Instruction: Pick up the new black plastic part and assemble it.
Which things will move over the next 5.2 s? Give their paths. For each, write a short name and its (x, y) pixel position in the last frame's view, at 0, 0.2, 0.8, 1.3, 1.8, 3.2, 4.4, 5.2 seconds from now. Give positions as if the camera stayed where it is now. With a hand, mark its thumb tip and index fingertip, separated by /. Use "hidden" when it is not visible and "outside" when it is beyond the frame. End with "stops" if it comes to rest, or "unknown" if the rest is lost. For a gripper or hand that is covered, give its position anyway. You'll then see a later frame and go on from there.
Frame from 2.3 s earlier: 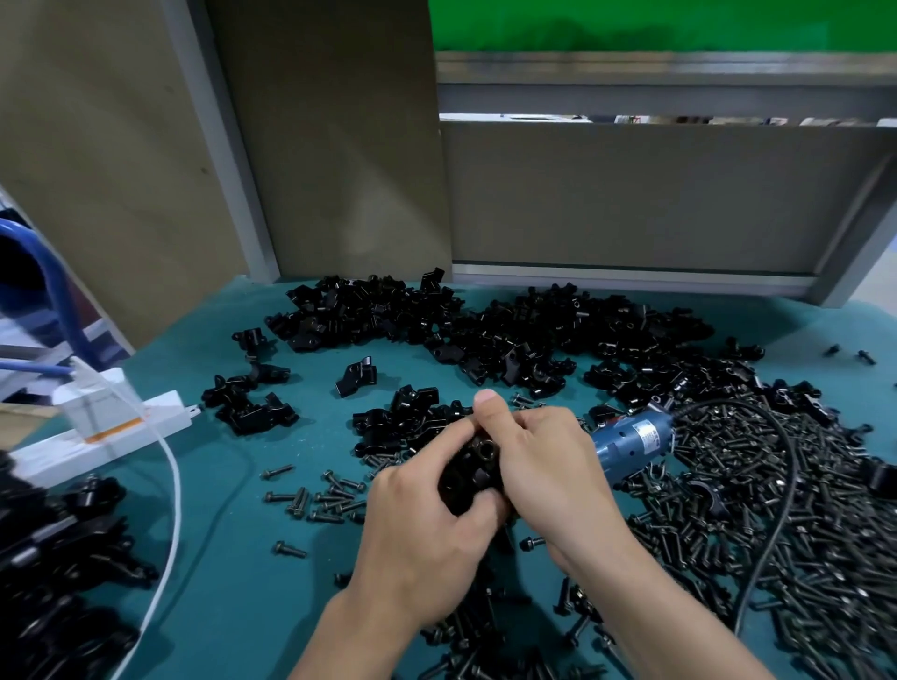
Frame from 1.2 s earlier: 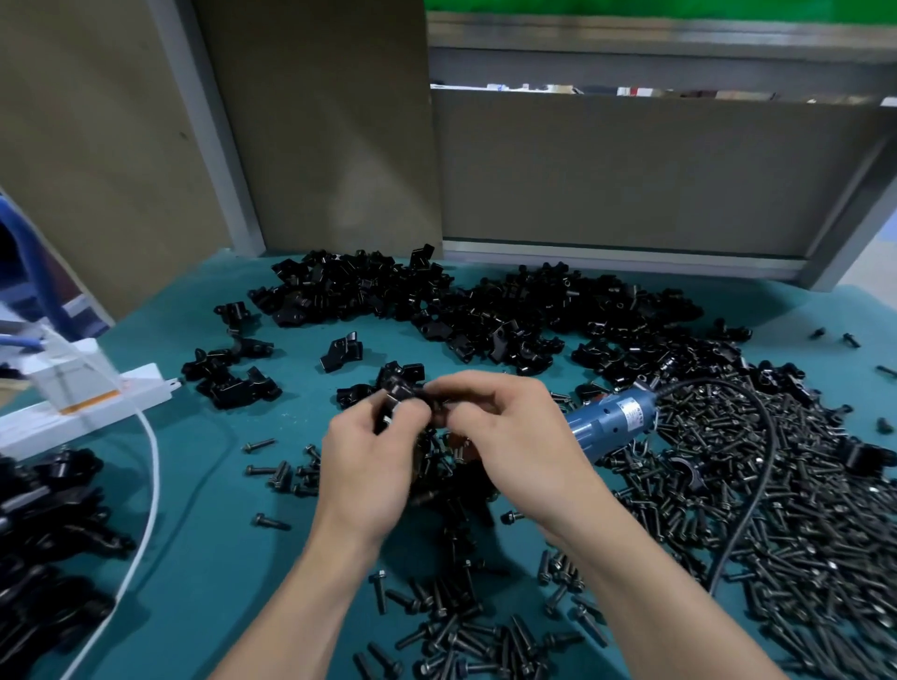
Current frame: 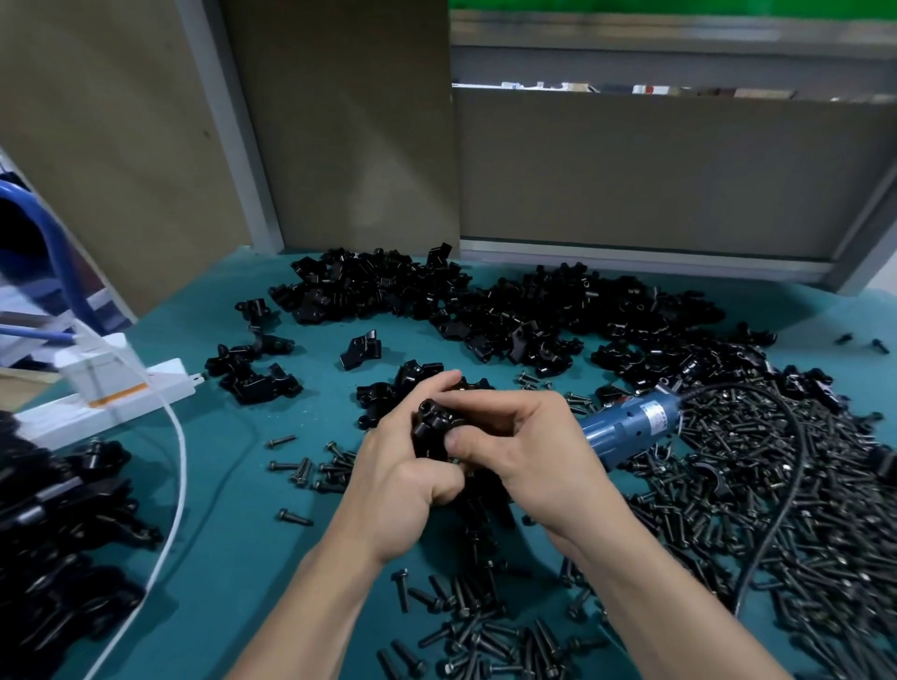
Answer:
black plastic clamp part: (433, 428) (445, 434) (476, 413) (467, 418) (451, 401) (415, 391) (451, 422) (449, 422)
left hand: (443, 495)/(466, 375) (451, 510)/(490, 384) (491, 423)/(495, 401) (484, 417)/(490, 403) (471, 401)/(472, 382) (431, 394)/(429, 385) (478, 440)/(463, 388) (472, 440)/(480, 398)
right hand: (440, 438)/(431, 392) (446, 467)/(445, 411) (464, 438)/(473, 395) (475, 444)/(449, 401) (463, 422)/(471, 405) (517, 378)/(514, 383) (487, 413)/(488, 428) (482, 397)/(500, 449)

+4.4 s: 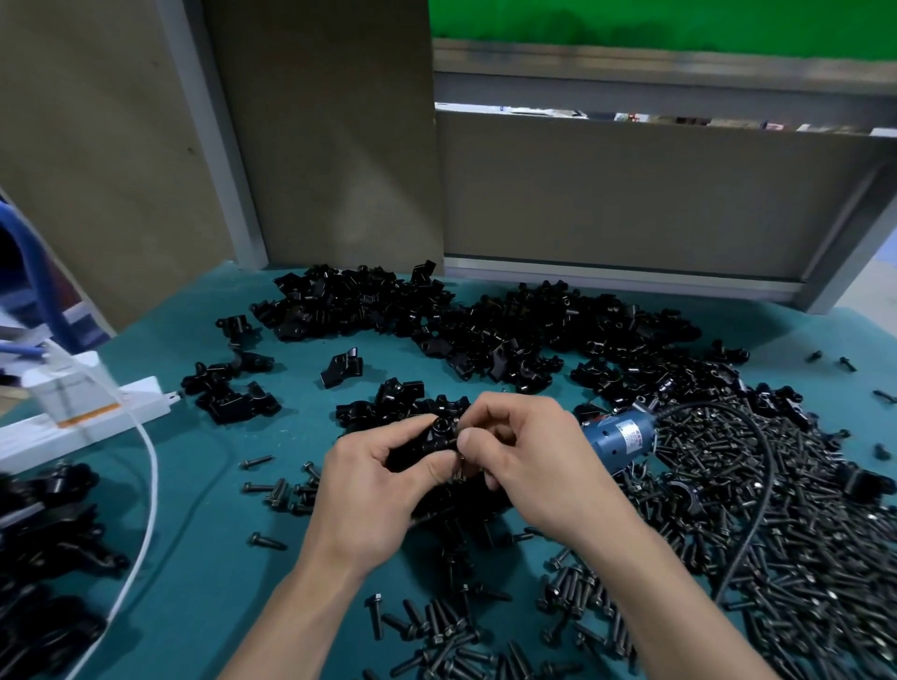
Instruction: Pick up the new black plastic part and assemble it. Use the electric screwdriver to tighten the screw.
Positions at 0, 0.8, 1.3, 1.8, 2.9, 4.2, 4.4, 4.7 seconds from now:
black plastic clamp part: (428, 443) (425, 443) (421, 445) (423, 447) (415, 437) (392, 443) (395, 452) (423, 464)
blue electric screwdriver: (605, 444) (605, 444) (605, 444) (605, 444) (605, 444) (625, 428) (619, 399) (622, 380)
left hand: (454, 461)/(441, 409) (449, 460)/(456, 418) (452, 457)/(446, 413) (458, 456)/(451, 420) (441, 439)/(419, 396) (403, 427)/(409, 422) (423, 440)/(422, 442) (455, 479)/(459, 461)
right hand: (463, 433)/(464, 449) (459, 417)/(476, 470) (454, 419)/(467, 464) (456, 428)/(464, 460) (490, 405)/(487, 456) (587, 396)/(598, 387) (570, 369)/(585, 359) (588, 337)/(601, 347)

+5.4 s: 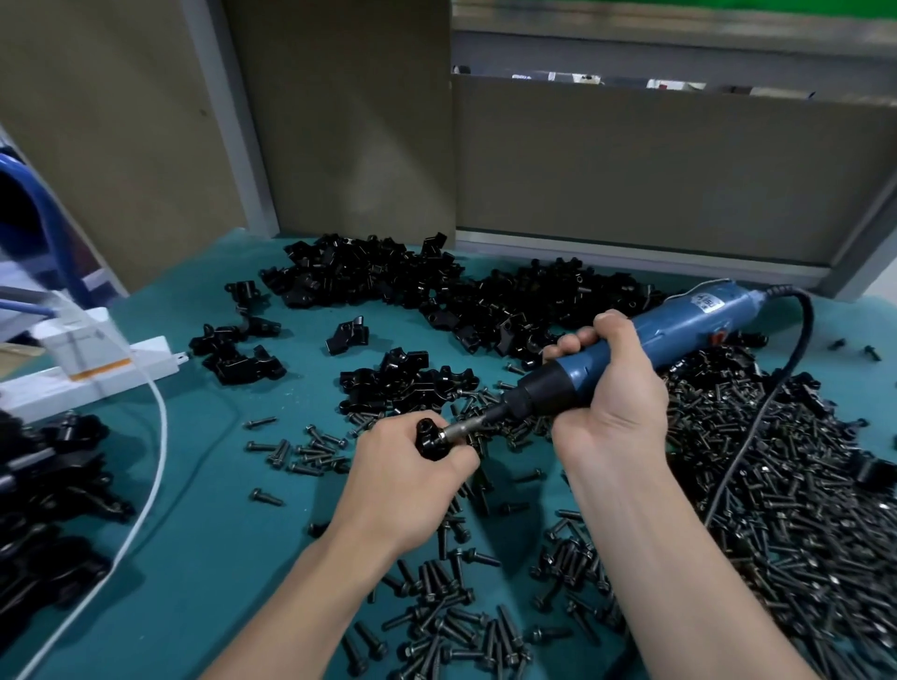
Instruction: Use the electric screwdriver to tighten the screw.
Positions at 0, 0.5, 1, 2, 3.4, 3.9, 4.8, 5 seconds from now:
black plastic clamp part: (432, 440) (434, 447) (428, 438) (430, 458) (364, 385) (390, 388) (411, 395) (410, 395)
blue electric screwdriver: (614, 359) (616, 354) (613, 355) (645, 333) (571, 362) stops
dark metal screw: hidden hidden hidden hidden hidden (484, 385) (446, 399) (445, 394)
left hand: (460, 452)/(450, 463) (460, 464)/(451, 473) (455, 460)/(442, 424) (459, 472)/(461, 456) (394, 390)/(384, 365) (421, 404)/(407, 365) (451, 415)/(438, 376) (447, 412)/(435, 374)
right hand: (579, 319)/(596, 317) (567, 320)/(591, 322) (565, 322)/(591, 321) (591, 302)/(606, 290) (545, 438)/(521, 435) (497, 393)/(496, 393) (460, 399)/(451, 404) (459, 395)/(454, 405)

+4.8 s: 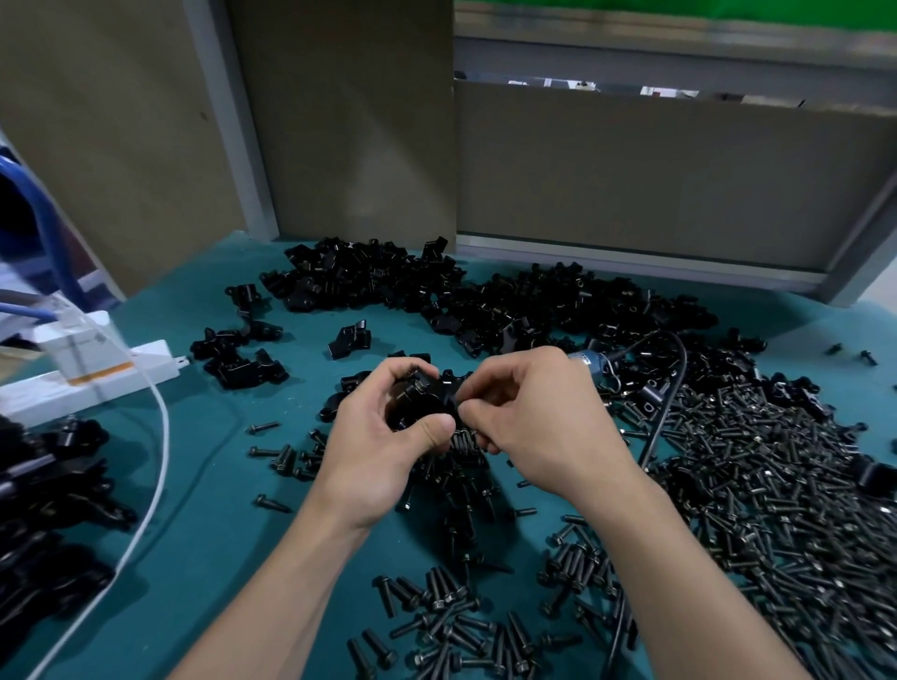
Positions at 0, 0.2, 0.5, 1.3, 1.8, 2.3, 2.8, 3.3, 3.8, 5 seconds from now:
black plastic clamp part: (418, 400) (417, 399) (420, 402) (425, 414) (422, 420) (428, 417) (427, 415) (421, 417) (429, 422) (418, 419)
dark metal screw: (453, 404) (452, 398) (453, 398) (466, 412) (456, 419) (465, 419) hidden hidden hidden hidden
left hand: (458, 419)/(445, 380) (454, 416)/(442, 378) (461, 422)/(449, 381) (456, 437)/(453, 392) (452, 441)/(451, 401) (462, 441)/(458, 405) (463, 437)/(456, 395) (456, 440)/(449, 392) (453, 442)/(454, 394) (455, 447)/(452, 414)
right hand: (467, 403)/(458, 409) (466, 400)/(461, 409) (464, 396)/(462, 403) (476, 413)/(470, 413) (461, 414)/(462, 421) (468, 420)/(474, 426) (461, 396)/(495, 436) (455, 399)/(467, 432) (468, 432)/(468, 435) (452, 409)/(459, 434)

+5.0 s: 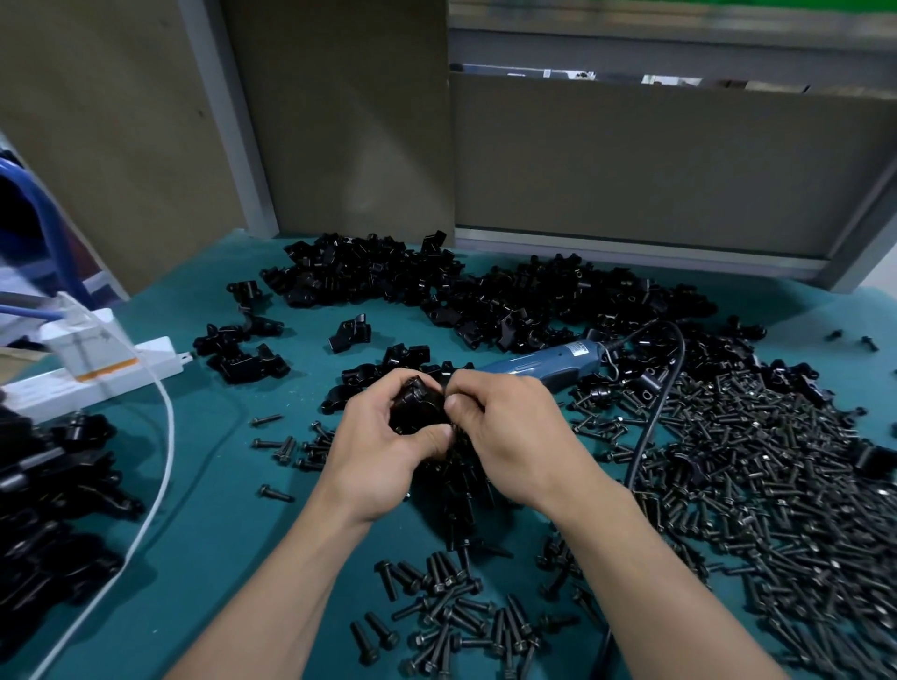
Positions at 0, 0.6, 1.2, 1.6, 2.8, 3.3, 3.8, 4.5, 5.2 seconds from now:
black plastic clamp part: (416, 408) (347, 383) (354, 391) (343, 380) (407, 416) (408, 417) (403, 417) stops
blue electric screwdriver: (533, 369) (533, 369) (488, 379) (525, 342) (623, 367) (636, 357) (623, 360) (617, 362) (603, 373)
left hand: (453, 435)/(450, 403) (380, 376)/(363, 363) (393, 395)/(373, 364) (381, 394)/(365, 359) (429, 447)/(429, 430) (431, 449)/(434, 423) (425, 446)/(428, 417) stops
right hand: (451, 398)/(457, 423) (526, 369)/(531, 393) (498, 364)/(511, 383) (535, 339)/(547, 360) (585, 340)/(610, 340) (581, 336)/(612, 332) (574, 338)/(603, 334) (569, 342)/(598, 340) (565, 348)/(590, 351)

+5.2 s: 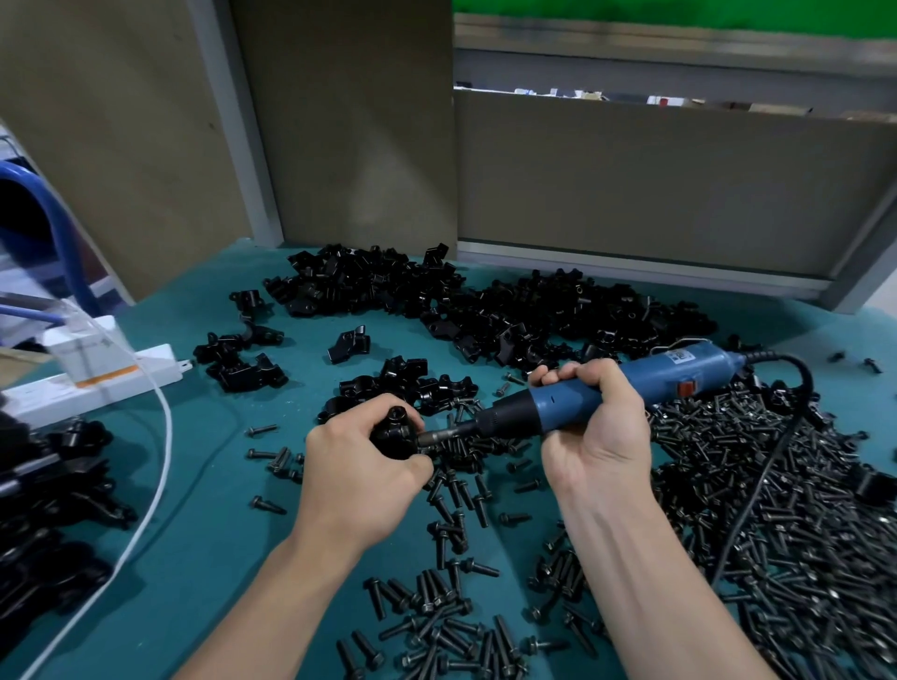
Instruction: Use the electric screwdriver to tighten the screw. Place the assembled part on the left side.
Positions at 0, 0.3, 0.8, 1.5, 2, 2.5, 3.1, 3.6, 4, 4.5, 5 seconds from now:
black plastic clamp part: (395, 433) (395, 434) (395, 433) (357, 402) (403, 397) (368, 406) (429, 387) (417, 397) (200, 354) outside outside
blue electric screwdriver: (596, 394) (594, 393) (594, 394) (626, 376) (532, 419) (499, 446) (530, 422) stops
left hand: (417, 463)/(427, 432) (415, 463)/(425, 433) (417, 465)/(426, 431) (387, 426)/(386, 396) (420, 423)/(430, 383) (396, 403)/(406, 401) (410, 387)/(432, 345) (416, 394)/(410, 363) (180, 340)/(170, 321) outside outside
right hand: (561, 365)/(586, 369) (557, 367)/(585, 368) (558, 366)/(583, 368) (601, 349)/(618, 341) (517, 370)/(532, 385) (501, 387)/(535, 368) (421, 400)/(421, 402) (420, 429)/(400, 402) (206, 398)/(216, 387) outside (74, 406)/(24, 396)

